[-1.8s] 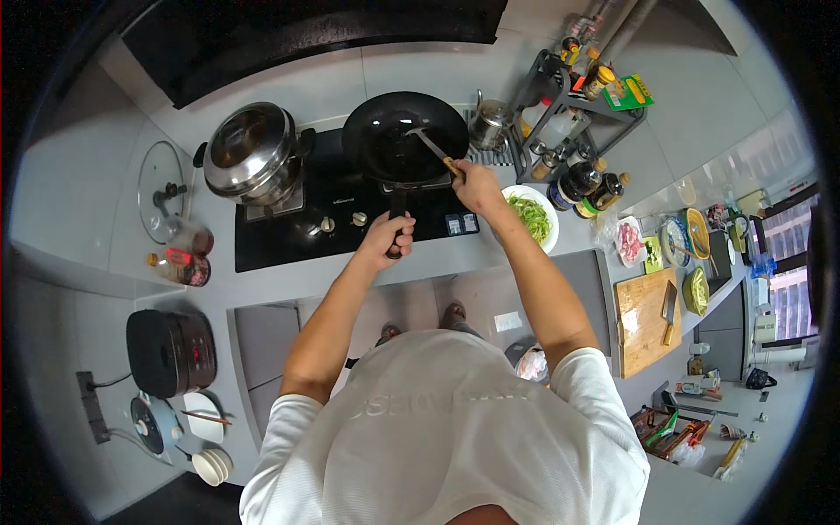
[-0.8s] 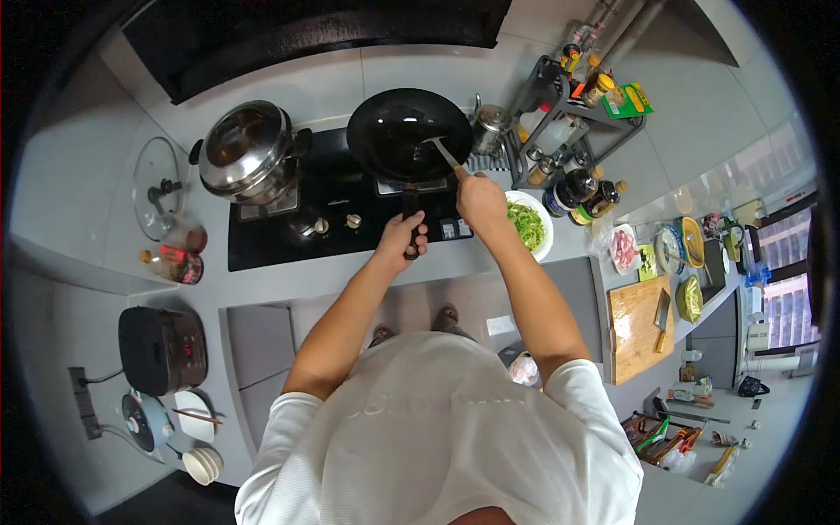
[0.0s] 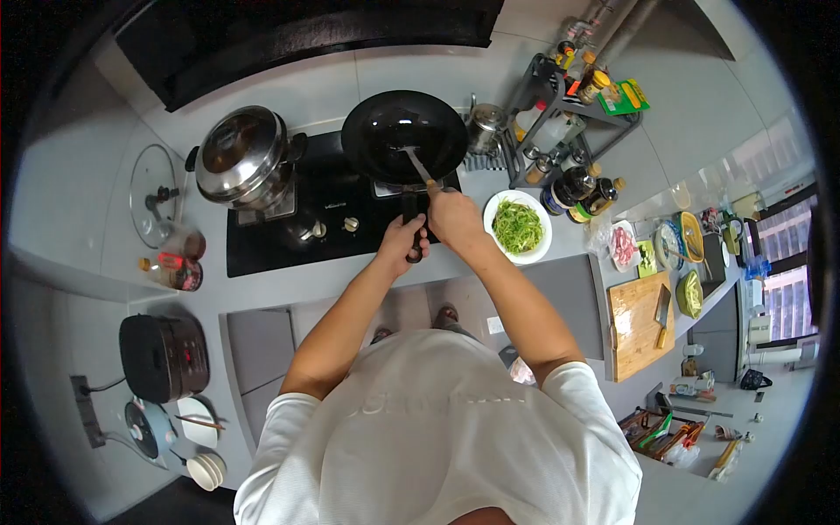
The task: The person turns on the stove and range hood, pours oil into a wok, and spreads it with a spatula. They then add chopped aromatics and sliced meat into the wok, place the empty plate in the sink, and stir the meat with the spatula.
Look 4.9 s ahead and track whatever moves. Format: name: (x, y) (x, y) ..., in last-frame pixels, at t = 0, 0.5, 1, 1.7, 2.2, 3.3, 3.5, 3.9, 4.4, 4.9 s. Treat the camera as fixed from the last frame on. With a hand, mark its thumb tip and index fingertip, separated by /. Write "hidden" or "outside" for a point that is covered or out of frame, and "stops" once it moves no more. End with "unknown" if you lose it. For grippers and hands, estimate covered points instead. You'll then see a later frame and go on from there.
metal spatula with wooden handle: (420, 167) (425, 167) (437, 171) (438, 173) (432, 161) (431, 151) (402, 136) (413, 138) (448, 138) (441, 160)
right hand: (436, 207)/(435, 186) (433, 214)/(436, 192) (452, 217)/(454, 193) (457, 207)/(454, 191) (453, 194)/(447, 180) (468, 157)/(462, 153) (441, 148)/(436, 141) (441, 148)/(435, 143) (475, 153)/(466, 144) (473, 180)/(461, 167)

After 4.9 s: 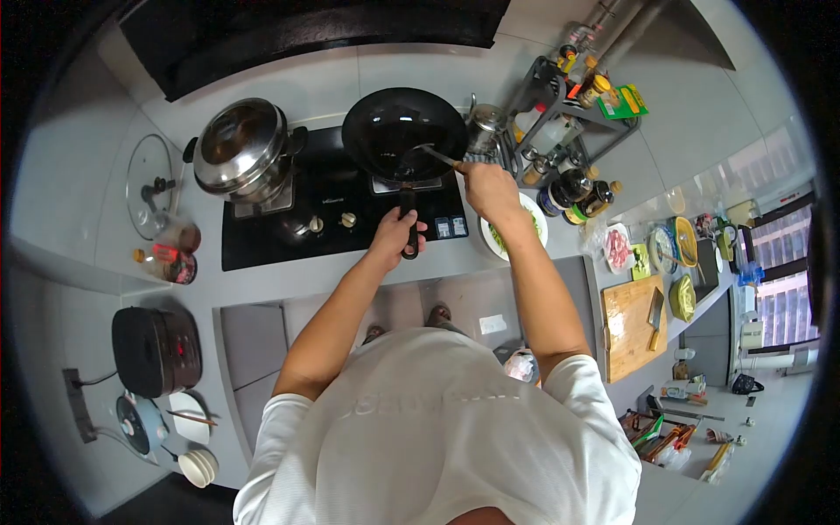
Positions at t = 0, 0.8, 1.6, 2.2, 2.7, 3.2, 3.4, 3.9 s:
metal spatula with wooden handle: (442, 157) (428, 148) (426, 151) (436, 155) (416, 150) (429, 141) (412, 155) (435, 144)
right hand: (474, 178)/(462, 165) (425, 180)/(430, 169) (430, 181)/(436, 171) (468, 160)/(458, 157) (446, 172)/(439, 162) (451, 172)/(445, 159) (442, 184)/(432, 171) (457, 177)/(450, 167)

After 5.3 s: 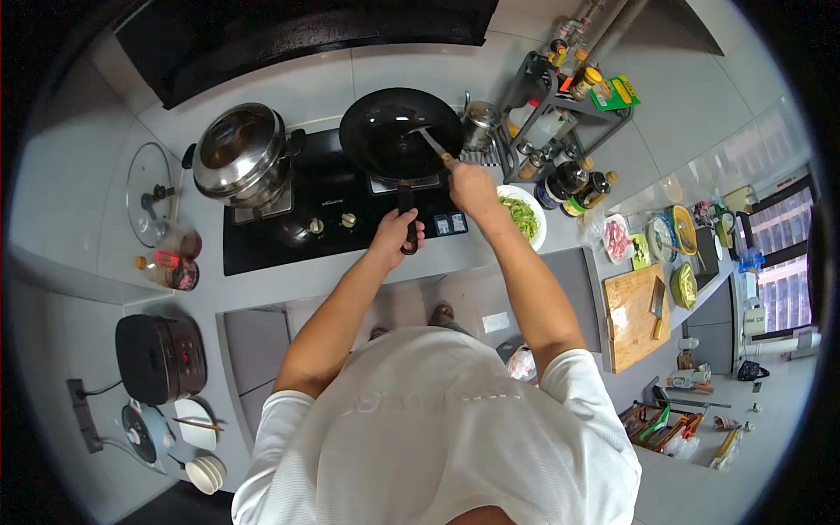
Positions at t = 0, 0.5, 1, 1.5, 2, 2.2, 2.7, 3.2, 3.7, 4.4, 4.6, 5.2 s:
metal spatula with wooden handle: (434, 146) (423, 159) (411, 167) (414, 184) stops
left hand: (416, 209)/(412, 214) (415, 210)/(413, 213) (413, 211)/(398, 186) (454, 215)/(458, 189) (598, 299)/(611, 280) (631, 331)/(642, 316) (659, 321)/(663, 311) (656, 277)/(660, 270) (648, 254)/(648, 246) (648, 251)/(649, 254) (649, 246)/(650, 249) (648, 242)/(649, 246)
right hand: (456, 179)/(450, 167) (449, 198)/(448, 174) (431, 212)/(427, 190) (467, 232)/(470, 203) (604, 306)/(619, 285) (635, 340)/(647, 321) (659, 327)/(668, 314) (664, 282)/(668, 272) (656, 264)/(657, 257) (649, 258)/(647, 251) (649, 255)/(649, 248) (662, 258)/(664, 247)

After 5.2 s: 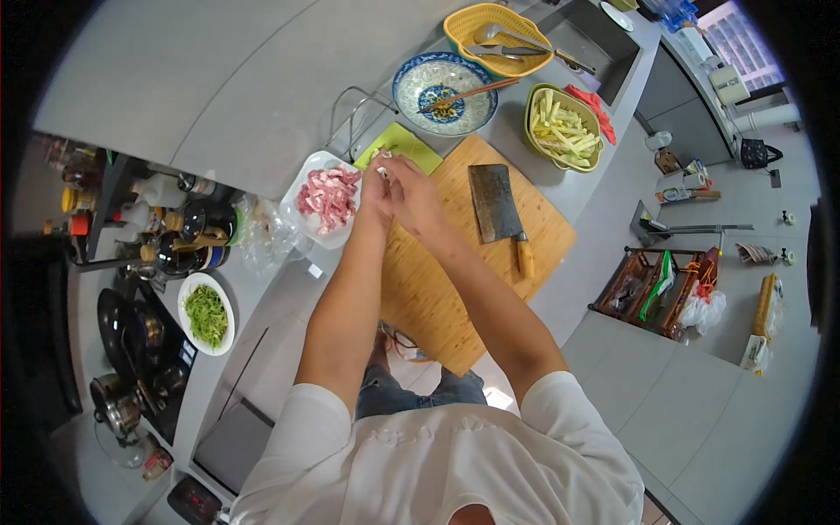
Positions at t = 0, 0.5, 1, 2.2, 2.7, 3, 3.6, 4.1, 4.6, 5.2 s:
handful of chopped aromatics: (383, 168) (365, 185) (274, 288) (133, 425) (118, 402) (116, 395) (119, 376) (121, 379) (121, 379) (119, 394)
left hand: (383, 149)/(390, 153) (348, 164)/(359, 167) (265, 263)/(277, 261) (122, 418)/(123, 420) (110, 395)/(111, 394) (109, 390)/(109, 386) (108, 370)/(112, 364) (96, 377)/(101, 361) (87, 387)/(84, 372) (125, 415)/(123, 404)
right hand: (397, 179)/(383, 158) (388, 186)/(378, 166) (273, 307)/(257, 296) (131, 436)/(121, 430) (115, 415)/(105, 411) (113, 397)/(104, 392) (118, 381)/(112, 375) (124, 386)/(120, 381) (137, 394)/(134, 384) (134, 404)/(132, 392)

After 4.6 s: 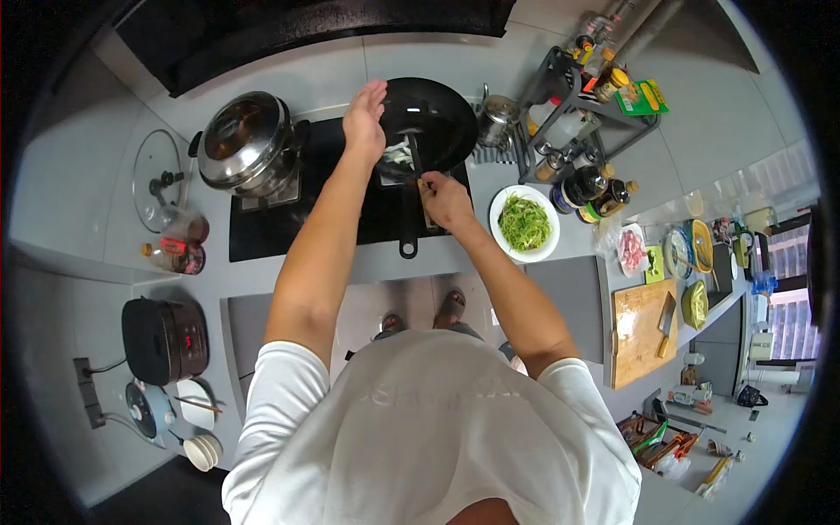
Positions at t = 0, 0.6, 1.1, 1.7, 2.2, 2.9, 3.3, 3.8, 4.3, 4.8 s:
metal spatula with wooden handle: (419, 171) (421, 169) (433, 182) (441, 161) (440, 162) (449, 167) (442, 188) stops
handful of chopped aromatics: (398, 154) (397, 158) (406, 154) (416, 153) (415, 150) (412, 146) (421, 146) stops
left hand: (365, 89)/(380, 81) (353, 176)/(369, 167) (389, 225)/(400, 221) (392, 234)/(400, 225) (393, 229)/(402, 221) (396, 228)/(402, 221) (390, 207)/(389, 191) (468, 188)/(473, 170) (601, 242)/(604, 232) (630, 267)/(629, 263)
right hand: (426, 190)/(427, 178) (439, 193)/(437, 182) (469, 210)/(463, 205) (462, 187)/(459, 180) (465, 182)/(461, 176) (458, 199)/(459, 184) (458, 198)/(461, 183) (474, 192)/(473, 172) (608, 252)/(609, 242) (633, 276)/(638, 277)

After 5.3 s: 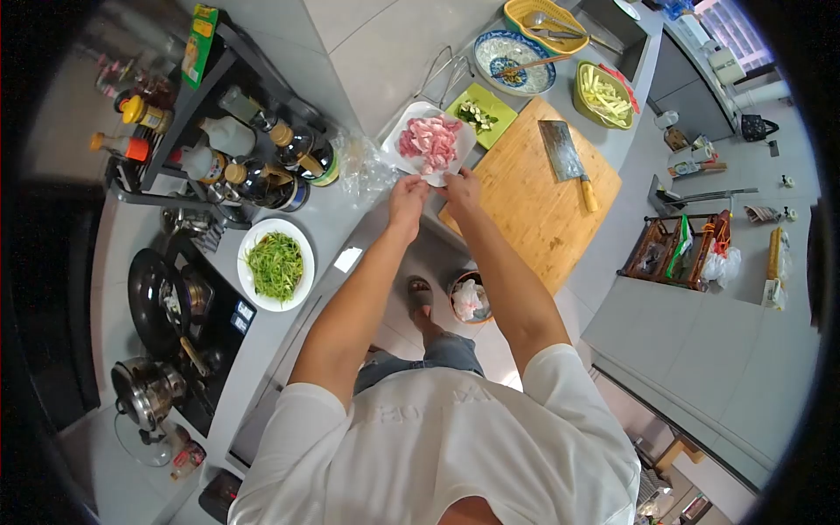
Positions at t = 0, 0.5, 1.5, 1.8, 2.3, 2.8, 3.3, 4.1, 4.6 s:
metal spatula with wooden handle: (185, 344) (185, 344) (185, 344) (167, 332) (145, 377) (160, 357) (155, 351) (168, 368) (178, 379)
white square plate: (429, 143) (401, 148) (143, 384) (141, 369) (145, 348) (146, 347) (138, 358) (155, 342) (270, 264)
sliced raw meat: (429, 140) (402, 140) (152, 348) (153, 335) (160, 314) (161, 312) (172, 299) stops
left hand: (423, 180)/(420, 175) (384, 208)/(369, 178) (155, 408)/(143, 397) (145, 389)/(136, 379) (145, 364)/(136, 355) (149, 365)/(137, 357) (144, 376)/(133, 372) (171, 381)/(152, 361) (271, 318)/(250, 286)
right hand: (444, 170)/(448, 164) (435, 185)/(436, 172) (181, 371)/(175, 345) (187, 355)/(175, 334) (174, 393)/(171, 379) (188, 369)/(179, 353) (185, 363)/(176, 348) (181, 365)/(183, 351) (316, 310)/(314, 286)

